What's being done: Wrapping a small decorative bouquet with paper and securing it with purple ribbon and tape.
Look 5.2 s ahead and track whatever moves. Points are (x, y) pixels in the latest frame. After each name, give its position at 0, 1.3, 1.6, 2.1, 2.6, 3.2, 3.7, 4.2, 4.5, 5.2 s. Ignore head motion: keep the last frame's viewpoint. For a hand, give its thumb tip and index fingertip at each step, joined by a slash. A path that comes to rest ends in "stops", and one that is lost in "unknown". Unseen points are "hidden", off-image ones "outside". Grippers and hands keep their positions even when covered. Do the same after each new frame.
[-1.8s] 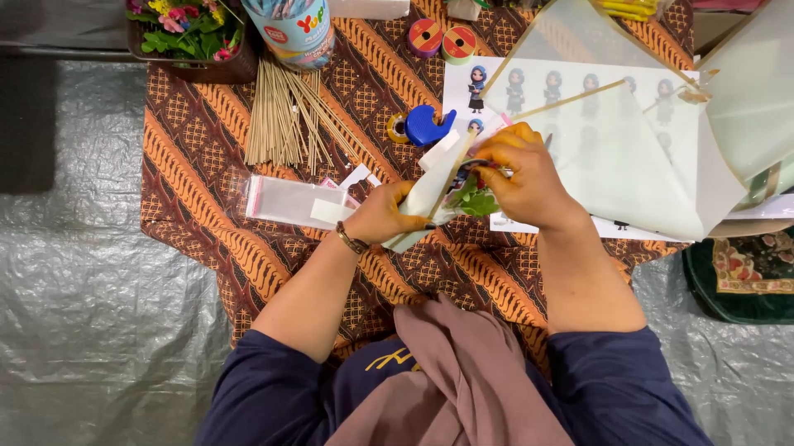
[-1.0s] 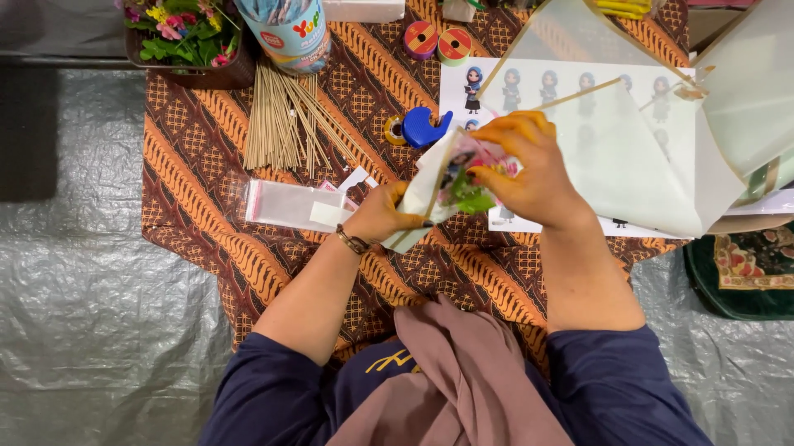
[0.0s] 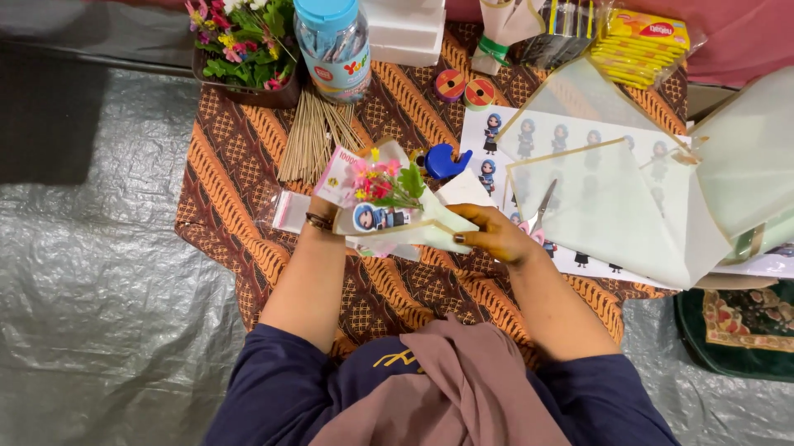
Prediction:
small paper-wrapped flower bouquet: (399, 208) (377, 126) (381, 121) (390, 147) (395, 159) stops
purple ribbon spool: (449, 85) (449, 85) (456, 76) (464, 106) (484, 208) (450, 241) (442, 252) (443, 240) (438, 237) (445, 231)
left hand: (340, 150)/(384, 139) (402, 177)/(391, 164) (404, 176)/(392, 164) (410, 184)/(398, 179) (405, 194)/(365, 169) (438, 235)/(440, 228) (425, 245)/(432, 239) (422, 236)/(426, 229) (420, 233)/(422, 230) (429, 224)/(431, 218)
right hand: (460, 240)/(446, 215) (426, 189)/(425, 163) (452, 95)/(464, 70) (470, 129)/(470, 88) (482, 242)/(491, 179) (463, 266)/(451, 204) (459, 271)/(439, 216) (459, 266)/(436, 225) (437, 257)/(435, 236) (454, 244)/(443, 227)

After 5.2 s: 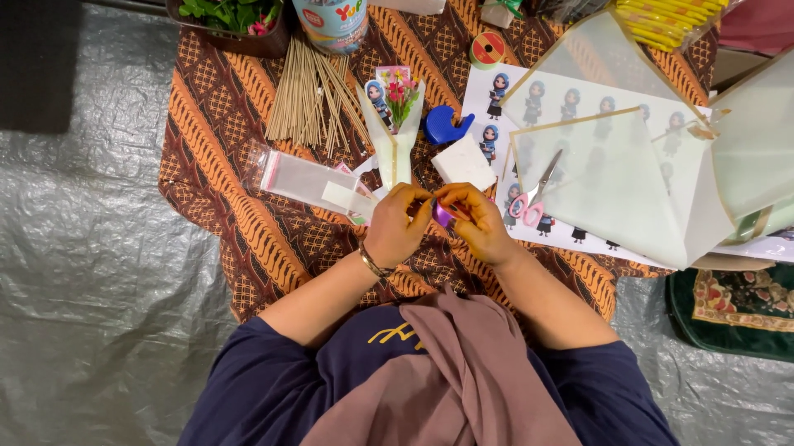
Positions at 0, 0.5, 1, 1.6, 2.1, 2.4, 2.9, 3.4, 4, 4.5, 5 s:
small paper-wrapped flower bouquet: (393, 126) (393, 126) (393, 126) (393, 126) (393, 126) (393, 126) (400, 127) (491, 276) (497, 286) (498, 288) (491, 233)
purple ribbon spool: (447, 214) (451, 214) (453, 218) (460, 225) (457, 272) (459, 257) (466, 236) (474, 228) hidden hidden hidden
left hand: (427, 203)/(429, 195) (426, 201)/(430, 210) (429, 204)/(432, 209) (404, 186)/(407, 191) (399, 188)/(397, 189) (394, 176)/(394, 180) (402, 161)/(383, 152) (435, 267)/(440, 226) (415, 241)/(447, 231) (436, 277)/(452, 240) (434, 244)/(444, 213)
right hand: (452, 224)/(442, 205) (463, 224)/(451, 202) (443, 227)/(448, 209) (471, 235)/(462, 210) (436, 229)/(429, 229) (439, 217)/(443, 216) (456, 192)/(456, 194) (466, 188)/(465, 187) (465, 237)/(462, 235) (464, 244)/(461, 241) (478, 231)/(476, 227)

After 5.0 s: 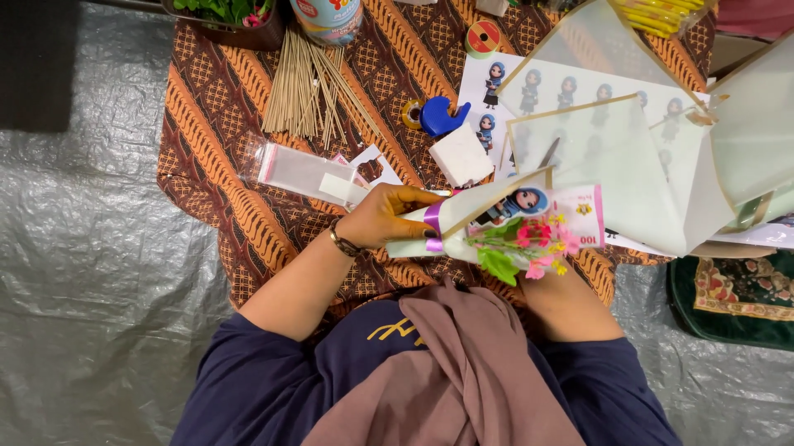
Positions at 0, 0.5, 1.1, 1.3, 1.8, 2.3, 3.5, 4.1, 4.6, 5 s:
small paper-wrapped flower bouquet: (489, 228) (467, 149) (439, 109) (440, 108) (452, 129) (449, 125) (446, 130) (445, 133) (447, 130) (440, 129)
left hand: (431, 238)/(441, 206) (422, 182)/(421, 165) (409, 147)/(406, 140) (409, 149)/(410, 146) (426, 164)/(422, 163) (426, 170)/(409, 167) (428, 173)/(411, 165) (435, 178)/(417, 160) (439, 194)/(420, 167) (426, 185)/(427, 172)
right hand: (475, 224)/(474, 220) (447, 180)/(454, 180) (445, 175)/(443, 176) (455, 176)/(449, 178) (451, 186)/(449, 188) (452, 183)/(451, 187) (451, 182)/(445, 183) (445, 184)/(441, 187) stops

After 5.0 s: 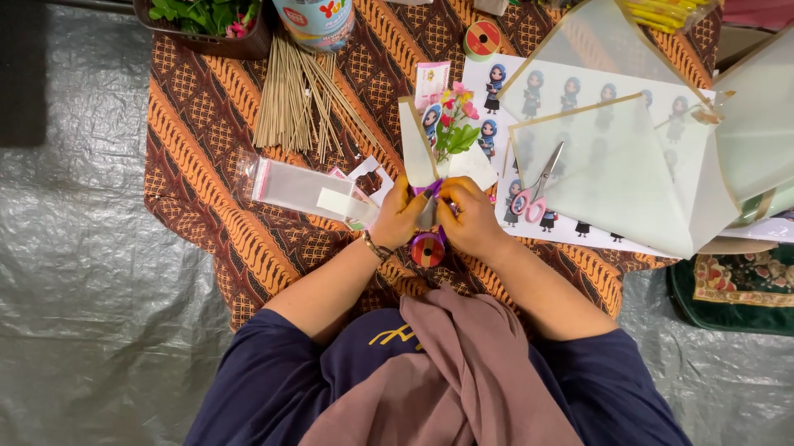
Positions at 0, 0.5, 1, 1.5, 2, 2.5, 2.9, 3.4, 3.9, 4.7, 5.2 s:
small paper-wrapped flower bouquet: (437, 149) (431, 148) (419, 146) (419, 152) (421, 152) (426, 157) (425, 158) (421, 156) (422, 157) stops
right hand: (439, 199)/(439, 198) (431, 206)/(437, 200) (451, 196)/(456, 197) (437, 198)/(433, 184) (438, 196)/(440, 195) (443, 192)/(443, 192) (438, 194)/(440, 196) (441, 200)/(439, 202) (435, 201)/(439, 192) (440, 197)/(446, 184) (432, 195)/(462, 168)

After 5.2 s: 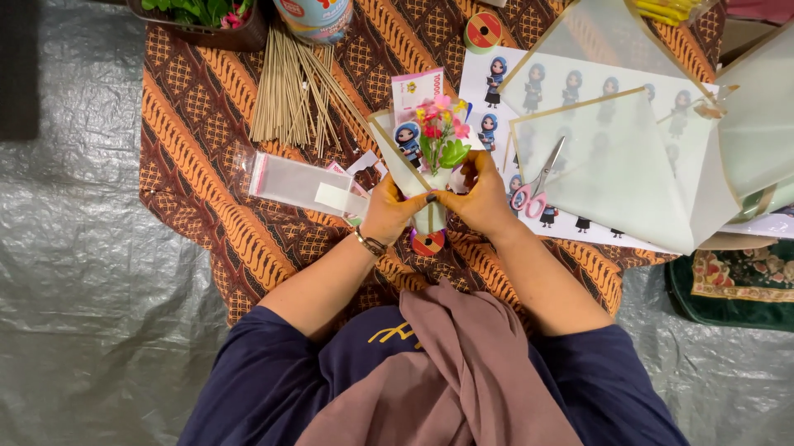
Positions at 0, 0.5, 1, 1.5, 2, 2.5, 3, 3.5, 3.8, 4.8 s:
small paper-wrapped flower bouquet: (424, 154) (418, 151) (416, 151) (424, 160) (389, 154) (395, 151) (420, 156) (449, 148) (440, 149) (438, 150)
left hand: (435, 199)/(419, 178) (425, 201)/(414, 174) (415, 200)/(406, 176) (420, 193)/(413, 181) (419, 191)/(410, 182) (422, 188)/(414, 182) (429, 199)/(420, 182) (436, 200)/(417, 190) (434, 202)/(430, 196) (427, 192)/(418, 192)
right hand: (430, 190)/(460, 163) (462, 187)/(458, 183) (460, 200)/(461, 205) (444, 198)/(443, 204) (425, 196)/(427, 195) (417, 203)/(422, 198) (442, 195)/(456, 178) (451, 188)/(465, 181) (448, 189)/(463, 177) (449, 190)/(456, 181)

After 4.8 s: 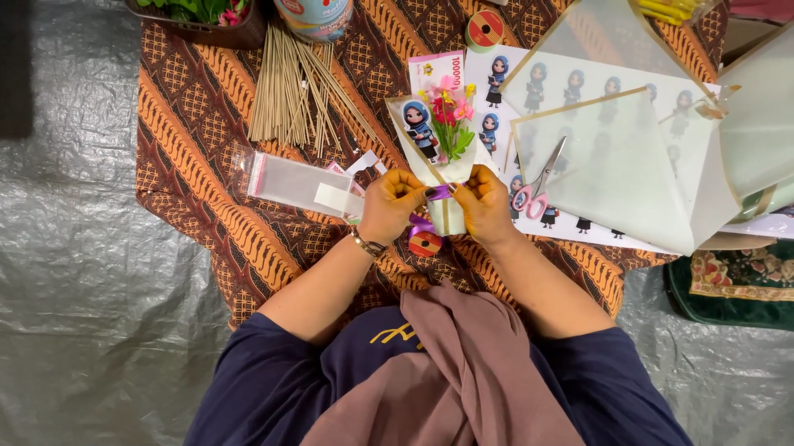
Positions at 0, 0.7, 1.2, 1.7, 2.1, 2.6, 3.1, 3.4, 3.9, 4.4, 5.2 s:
small paper-wrapped flower bouquet: (440, 146) (418, 157) (312, 111) (292, 120) (275, 121) (290, 122) (355, 127) (357, 121) (367, 124) (364, 126) (373, 128)
pink-handled scissors: (540, 182) (540, 182) (540, 182) (540, 182) (549, 182) (550, 184) (411, 237) (407, 236) (416, 235) (426, 233) (426, 228)
left hand: (429, 188)/(419, 188) (432, 203)/(425, 186) (351, 137)/(339, 133) (334, 130)/(327, 141) (319, 125)/(317, 136) (329, 127)/(330, 140) (390, 162)/(380, 165) (396, 164)/(385, 159) (401, 163)/(388, 155) (401, 165)/(387, 149) (406, 176)/(395, 159)
right hand: (451, 186)/(457, 177) (444, 195)/(450, 178) (463, 190)/(459, 185) (493, 165)/(499, 156) (547, 199)/(556, 197) (560, 211)/(574, 193) (454, 249)/(442, 229) (454, 242)/(441, 223) stops

